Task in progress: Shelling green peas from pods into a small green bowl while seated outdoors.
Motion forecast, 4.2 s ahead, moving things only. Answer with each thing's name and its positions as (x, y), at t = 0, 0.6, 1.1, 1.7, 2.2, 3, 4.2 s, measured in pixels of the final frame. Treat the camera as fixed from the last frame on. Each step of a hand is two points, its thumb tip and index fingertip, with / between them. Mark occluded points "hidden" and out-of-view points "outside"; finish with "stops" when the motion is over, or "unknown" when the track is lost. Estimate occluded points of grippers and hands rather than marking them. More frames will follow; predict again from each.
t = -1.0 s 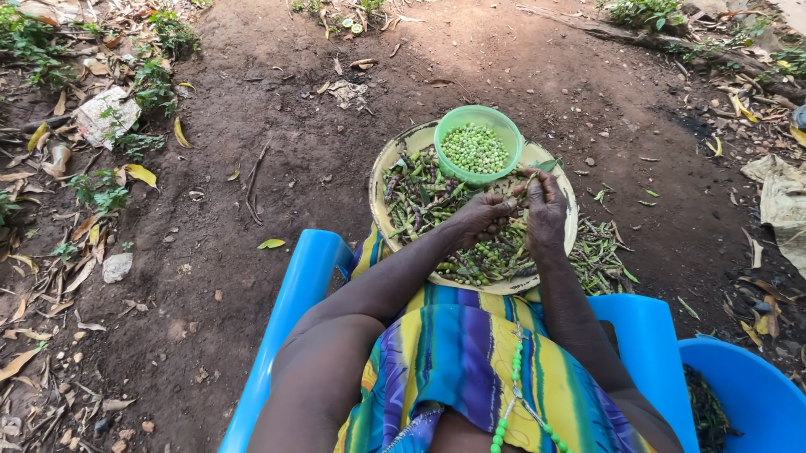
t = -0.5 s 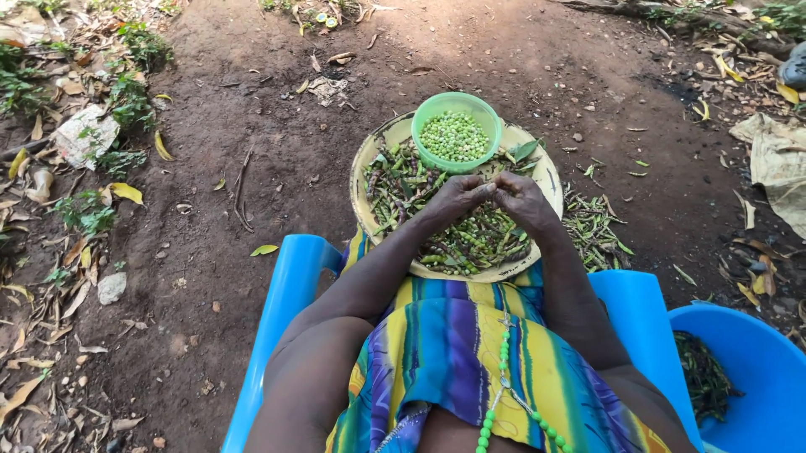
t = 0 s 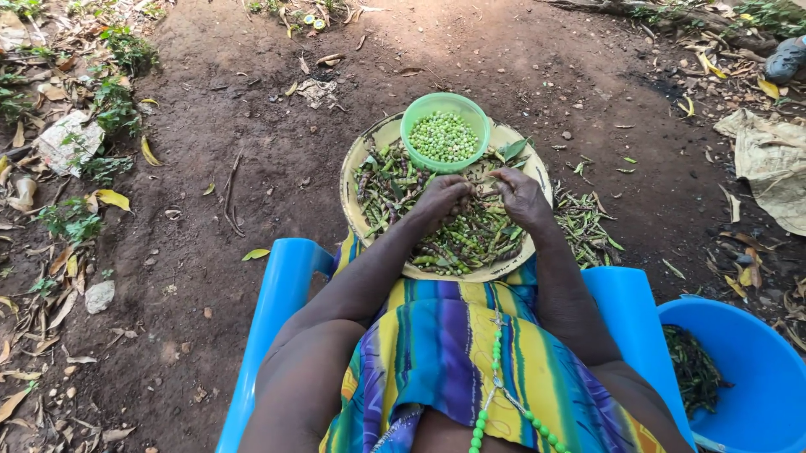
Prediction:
green pea pod: (486, 186) (482, 188) (485, 176) (491, 170) (492, 172) (483, 174) (475, 174)
left hand: (470, 186)/(473, 193) (467, 182)/(473, 192) (482, 179)/(485, 196) (482, 185)/(489, 191) (483, 189)/(489, 194) (469, 181)/(465, 182) (471, 180)/(480, 174)
right hand: (496, 187)/(490, 181) (489, 197)/(493, 194) (488, 174)/(487, 174) (486, 171)/(489, 177) (489, 172)/(486, 178) (478, 181)/(477, 173) (477, 184)/(468, 166)

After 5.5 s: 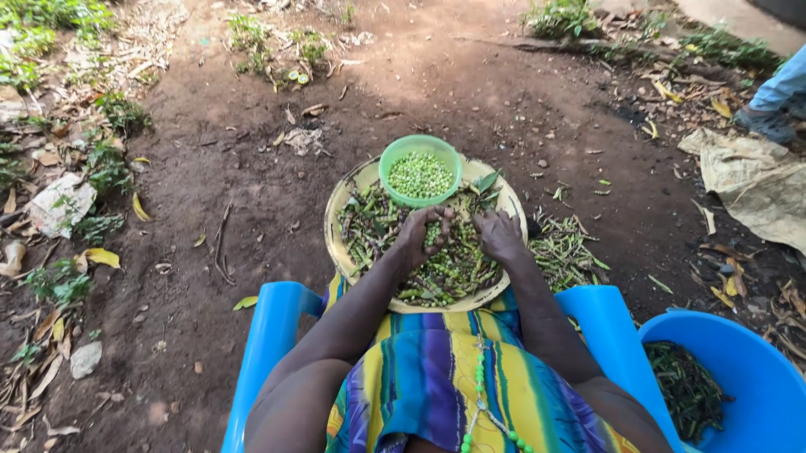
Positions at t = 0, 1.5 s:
right hand: (481, 238)/(477, 223) (467, 205)/(464, 204)

